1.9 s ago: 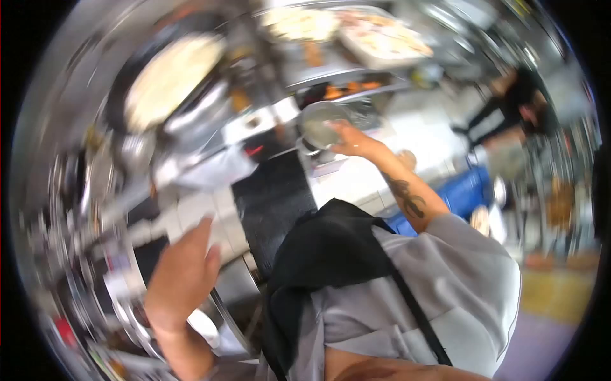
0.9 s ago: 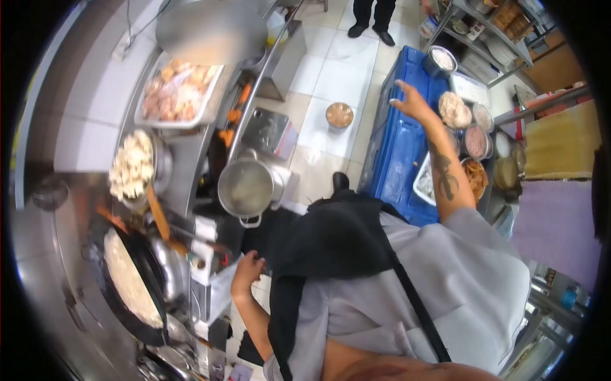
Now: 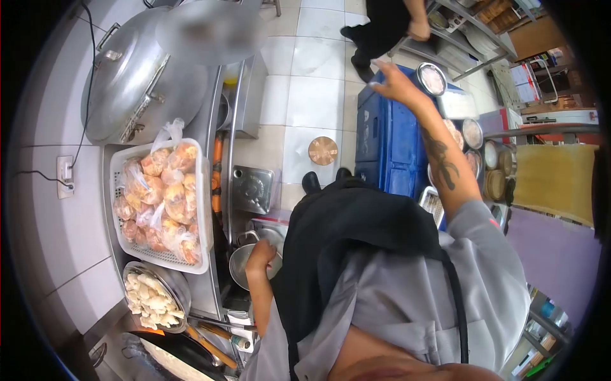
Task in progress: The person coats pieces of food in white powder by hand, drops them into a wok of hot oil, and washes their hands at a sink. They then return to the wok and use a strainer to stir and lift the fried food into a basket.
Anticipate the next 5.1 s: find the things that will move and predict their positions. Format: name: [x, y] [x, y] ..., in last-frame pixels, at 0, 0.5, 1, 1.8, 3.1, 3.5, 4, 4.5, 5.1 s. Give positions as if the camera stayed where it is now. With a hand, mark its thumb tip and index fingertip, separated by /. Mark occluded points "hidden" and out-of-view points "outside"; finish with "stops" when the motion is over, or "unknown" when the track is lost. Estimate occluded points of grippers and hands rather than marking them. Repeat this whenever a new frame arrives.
left hand: [273, 246]/[270, 247] [265, 217]/[264, 221] [279, 148]/[275, 153] outside/[169, 1] outside outside outside outside outside
right hand: [374, 85]/[374, 60] [379, 69]/[379, 52] [361, 15]/[358, 4] outside outside outside [182, 5]/[183, 7] [170, 8]/[171, 10] outside

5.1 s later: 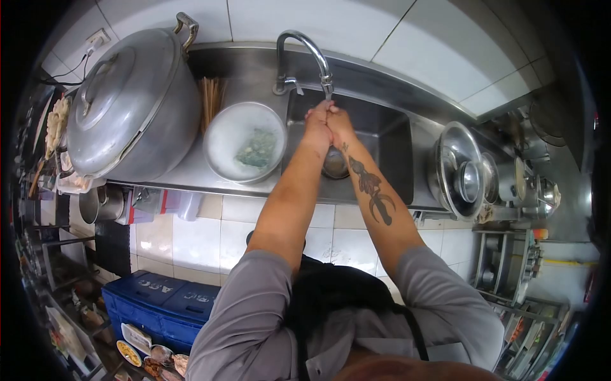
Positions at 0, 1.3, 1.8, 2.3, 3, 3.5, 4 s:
left hand: [330, 105]/[328, 107] [193, 194]/[202, 179] [129, 272]/[133, 266] [93, 288]/[92, 287] [119, 321]/[122, 321] [74, 281]/[76, 280] [84, 295]/[87, 294]
right hand: [322, 109]/[317, 109] [338, 116]/[335, 106] [158, 257]/[160, 252] [89, 277]/[93, 275] [64, 254]/[69, 252] [33, 192]/[38, 195] [35, 183]/[36, 183]

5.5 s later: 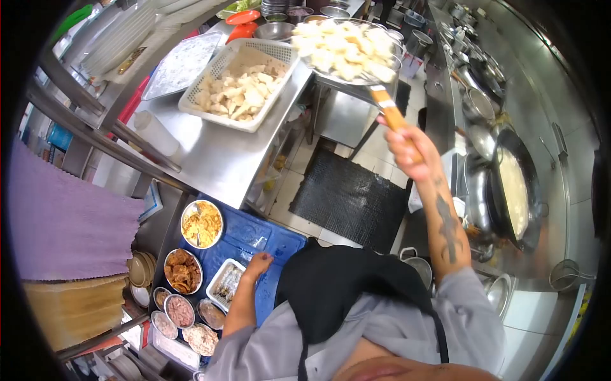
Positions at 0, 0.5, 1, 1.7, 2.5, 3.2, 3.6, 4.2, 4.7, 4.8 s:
wire strainer with wooden handle: [347, 53] [262, 38] [285, 24] [369, 13] [509, 285] stops
fine mesh skimmer with metal handle: hidden hidden hidden hidden [482, 103] [482, 103] [482, 103] [496, 85] [542, 150] [547, 177]
left hand: [273, 258]/[272, 260] [269, 292]/[269, 293] [288, 249]/[282, 249] [333, 124]/[331, 120] [399, 131]/[400, 131] [448, 96]/[446, 97] [457, 94]/[456, 98] [469, 82]/[470, 85] [488, 145]/[485, 149] [477, 149]/[474, 153]
right hand: [402, 131]/[383, 121] [303, 80]/[302, 77] [325, 70]/[318, 66] [386, 67]/[374, 62] [496, 272]/[498, 267] [443, 276]/[438, 271] [462, 211]/[457, 215] [479, 127]/[479, 129] [513, 149]/[513, 149] [519, 182]/[520, 182]

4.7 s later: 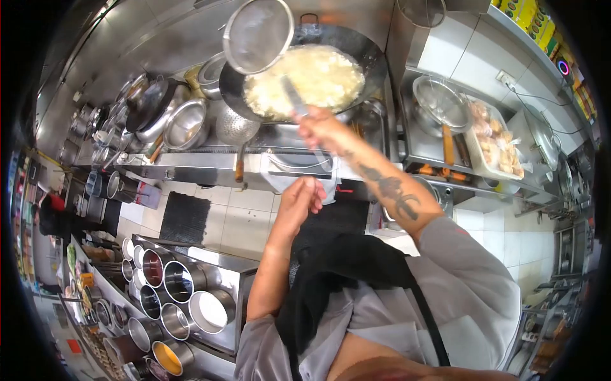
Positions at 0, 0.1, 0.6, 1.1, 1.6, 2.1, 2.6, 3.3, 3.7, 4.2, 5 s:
fine mesh skimmer with metal handle: [259, 35] [296, 29] [369, 44] [368, 60] [350, 44] [371, 64] [327, 89] [341, 62] [351, 44] [348, 87] [333, 83]
left hand: [311, 185]/[317, 188] [316, 199]/[320, 202] [291, 239]/[290, 239] [270, 247]/[269, 246] [283, 241]/[283, 241] [283, 245]/[282, 244] [262, 261]/[265, 259] [266, 251]/[270, 249] [271, 255]/[277, 253] [259, 263]/[264, 260] [264, 264]/[269, 259]
right hand: [297, 120]/[293, 116] [342, 105]/[339, 100] [390, 78]/[388, 78] [402, 71]/[402, 72] [390, 64]/[384, 65] [409, 65]/[407, 66] [359, 86]/[362, 89] [374, 86]/[367, 87] [398, 74]/[388, 66] [382, 87]/[384, 92] [366, 92]/[365, 91]

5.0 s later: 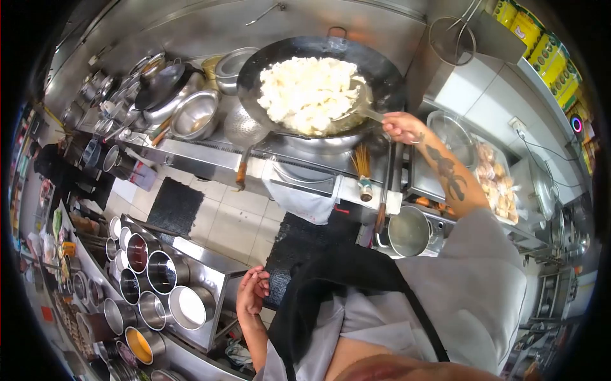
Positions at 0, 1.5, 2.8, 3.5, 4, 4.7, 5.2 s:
fine mesh skimmer with metal handle: [351, 103] [360, 82] [380, 94] [356, 89] [364, 68] [343, 108] [349, 77]
left hand: [254, 273]/[260, 268] [245, 278]/[252, 271] [246, 273]/[252, 265] [251, 283]/[254, 270] [263, 266]/[269, 251] [253, 285]/[256, 269] [260, 281]/[262, 263]
right hand: [384, 120]/[383, 119] [377, 100]/[382, 102] [416, 107]/[415, 108] [384, 105]/[387, 107] [415, 108]/[405, 100] [366, 109]/[367, 111] [380, 93]/[382, 95]

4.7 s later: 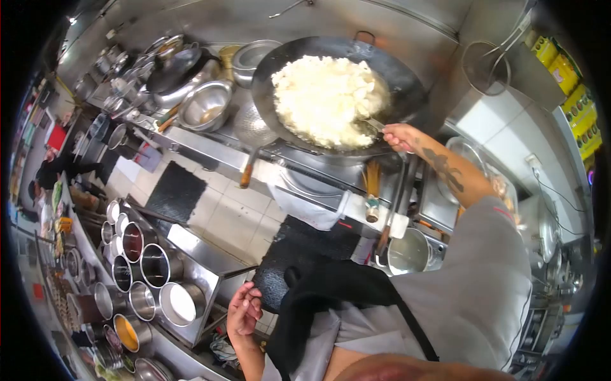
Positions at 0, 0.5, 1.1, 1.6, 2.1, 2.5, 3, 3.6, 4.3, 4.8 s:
fine mesh skimmer with metal handle: [363, 124] [374, 91] [406, 100] [419, 102] [401, 111] [382, 109] [229, 80] [226, 118] [343, 52] [398, 121]
perforated steel ladle with wooden handle: [255, 125] [255, 125] [255, 125] [255, 125] [255, 125] [255, 125] [248, 131] [244, 135] [250, 129] [250, 129]
left hand: [245, 302]/[251, 285] [253, 301]/[257, 280] [243, 292]/[252, 271] [261, 286]/[270, 262] [252, 245]/[251, 237] [240, 187]/[239, 188] [232, 172]/[234, 177] [224, 180]/[229, 184] [229, 193]/[223, 196] [239, 217]/[228, 211]
right hand: [386, 129]/[387, 131] [404, 114]/[406, 117] [427, 145]/[425, 141] [438, 156]/[432, 147] [435, 161]/[435, 161] [406, 163]/[406, 162] [264, 141]/[261, 132] [264, 170]/[266, 165] [385, 112]/[378, 110] [441, 138]/[439, 141]

